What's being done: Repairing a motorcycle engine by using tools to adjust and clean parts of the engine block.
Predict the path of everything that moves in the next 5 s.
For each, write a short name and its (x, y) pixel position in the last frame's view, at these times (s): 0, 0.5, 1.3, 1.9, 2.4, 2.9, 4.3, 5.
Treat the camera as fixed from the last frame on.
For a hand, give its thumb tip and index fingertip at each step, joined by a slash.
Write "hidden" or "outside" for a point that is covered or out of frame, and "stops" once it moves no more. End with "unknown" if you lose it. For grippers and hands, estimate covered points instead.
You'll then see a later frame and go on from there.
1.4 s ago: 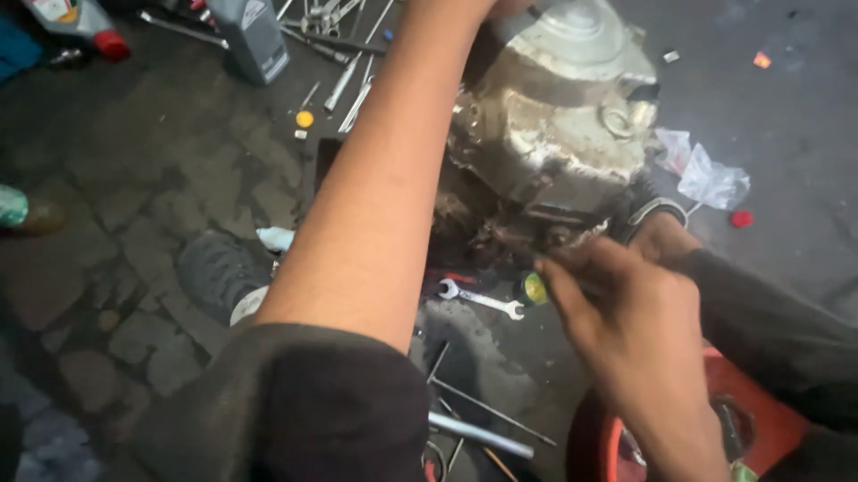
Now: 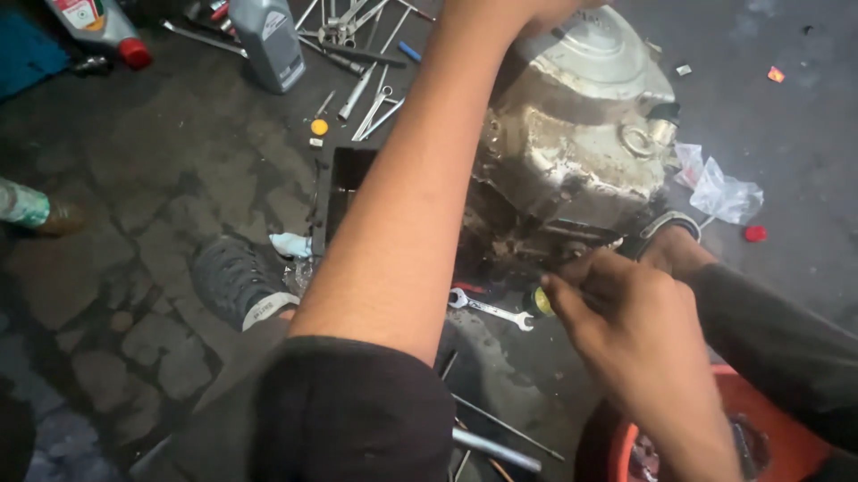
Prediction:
silver motorcycle engine block: hidden (570, 145) hidden hidden (574, 128) (568, 116) stops
thin cleaning brush: (566, 277) (582, 285) (577, 279) (576, 215) (538, 176) (502, 152) (575, 145) (558, 154)
right hand: (560, 280)/(576, 281) (582, 293)/(594, 282) (577, 301)/(586, 276) (576, 241)/(597, 233) (539, 178)/(549, 159) (508, 171)/(504, 149) (532, 170)/(530, 145) (554, 169)/(574, 160)

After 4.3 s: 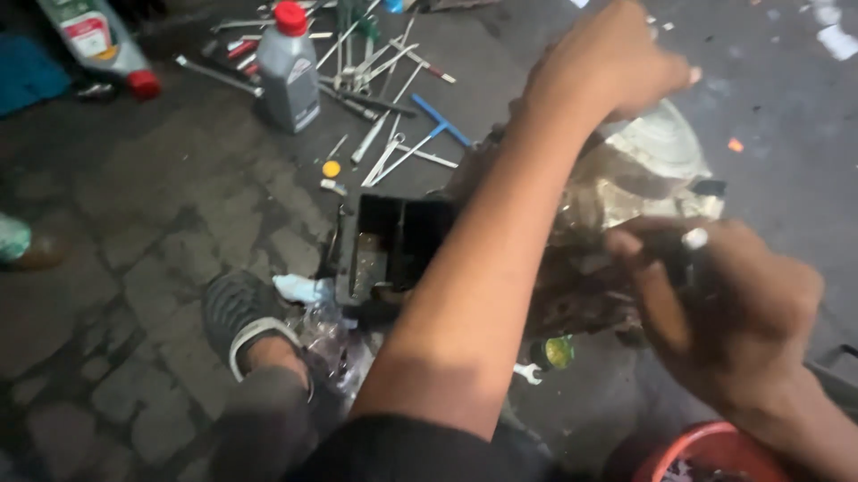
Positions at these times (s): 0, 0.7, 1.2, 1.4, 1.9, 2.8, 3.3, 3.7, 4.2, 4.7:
silver motorcycle engine block: (617, 204) (615, 208) (610, 213) (610, 215) (610, 215) (601, 210) (589, 216) (601, 210) stops
thin cleaning brush: (652, 246) (622, 249) (598, 269) (601, 277) (585, 305) (582, 284) (578, 303) (575, 319) (571, 338) (547, 307)
left hand: (682, 80)/(632, 61) (681, 82)/(632, 74) (683, 80)/(636, 68) (685, 83)/(632, 72) (682, 81)/(634, 67) (666, 91)/(617, 90) (658, 64)/(634, 54) (655, 67)/(636, 45) (636, 94)/(619, 83) (632, 99)/(618, 89)
right hand: (603, 265)/(603, 241) (619, 263)/(638, 257) (610, 274)/(602, 254) (612, 281)/(600, 264) (584, 300)/(585, 288) (570, 290)/(603, 291) (551, 259)/(553, 235) (566, 289)/(564, 268) (579, 365)/(598, 350) (559, 352)/(558, 310)

